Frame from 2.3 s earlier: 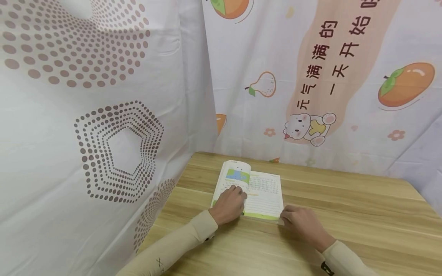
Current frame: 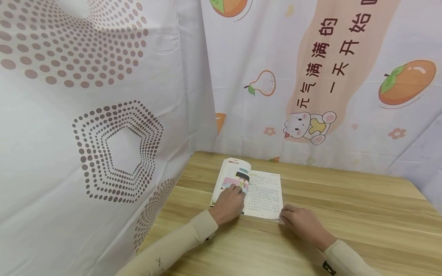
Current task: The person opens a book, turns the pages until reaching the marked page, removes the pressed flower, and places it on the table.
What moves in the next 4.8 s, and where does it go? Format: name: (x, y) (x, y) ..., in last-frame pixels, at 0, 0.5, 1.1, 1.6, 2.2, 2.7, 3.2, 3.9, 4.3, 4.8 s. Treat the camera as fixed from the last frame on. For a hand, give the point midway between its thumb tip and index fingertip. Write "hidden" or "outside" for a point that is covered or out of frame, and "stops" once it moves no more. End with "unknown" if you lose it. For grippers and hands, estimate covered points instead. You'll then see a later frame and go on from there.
left hand: (240, 201) (244, 206) (245, 202) (243, 184) (241, 196) (242, 202) (248, 211) (244, 190) (244, 188) (241, 200)
right hand: (281, 221) (281, 219) (277, 207) (279, 219) (282, 221) (283, 221) (282, 218) (279, 211) (279, 224) (281, 221)

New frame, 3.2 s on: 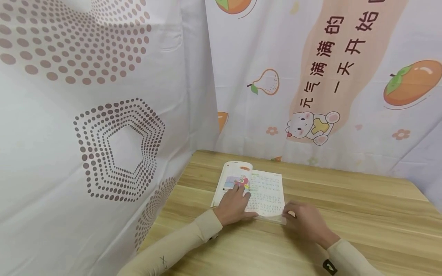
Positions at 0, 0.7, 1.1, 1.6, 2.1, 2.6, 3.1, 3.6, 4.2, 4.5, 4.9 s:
left hand: (250, 211) (246, 190) (246, 187) (243, 200) (245, 200) (250, 207) (249, 201) (246, 189) (243, 203) stops
right hand: (284, 219) (281, 212) (281, 225) (283, 222) (283, 221) (283, 218) (281, 206) (282, 220) stops

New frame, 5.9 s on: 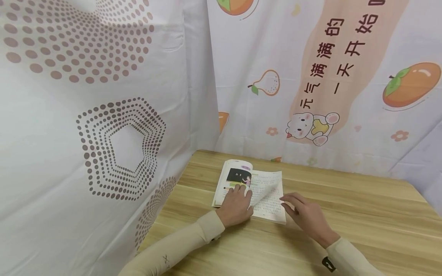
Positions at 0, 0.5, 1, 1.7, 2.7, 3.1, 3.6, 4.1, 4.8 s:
left hand: (249, 202) (247, 188) (242, 195) (243, 199) (252, 207) (247, 195) (246, 184) (245, 193) (246, 204)
right hand: (280, 206) (282, 220) (283, 223) (282, 219) (277, 207) (279, 206) (284, 224) (284, 222) (284, 220)

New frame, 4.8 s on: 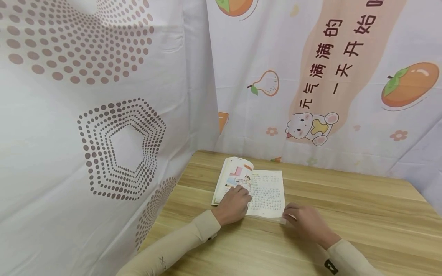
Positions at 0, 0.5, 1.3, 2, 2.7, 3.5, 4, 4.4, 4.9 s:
left hand: (246, 204) (250, 209) (250, 202) (244, 193) (244, 201) (253, 211) (251, 203) (249, 188) (249, 187)
right hand: (283, 219) (283, 212) (280, 204) (281, 224) (283, 222) (283, 212) (281, 204) (283, 216) (283, 224)

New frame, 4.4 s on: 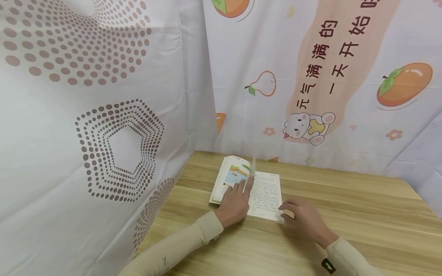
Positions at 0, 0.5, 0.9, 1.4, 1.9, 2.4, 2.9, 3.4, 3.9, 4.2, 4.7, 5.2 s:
left hand: (248, 188) (247, 187) (243, 200) (243, 203) (251, 209) (250, 205) (248, 189) (243, 198) (243, 201) (246, 201) (249, 206) (254, 207)
right hand: (281, 216) (282, 224) (282, 223) (282, 219) (282, 213) (277, 205) (281, 212) (283, 224) (281, 220) (281, 219) (281, 211) (277, 206)

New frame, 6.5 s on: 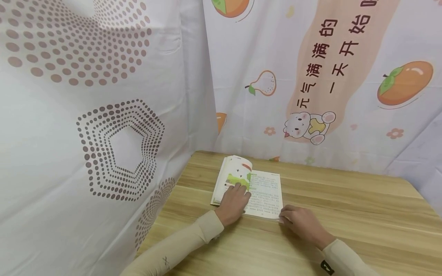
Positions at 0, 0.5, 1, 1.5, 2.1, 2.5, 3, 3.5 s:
left hand: (244, 200) (245, 204) (254, 211) (252, 209) (249, 190) (247, 186) (242, 199) (243, 204)
right hand: (281, 221) (281, 218) (281, 215) (277, 208) (278, 205) (280, 222) (281, 220) (283, 219)

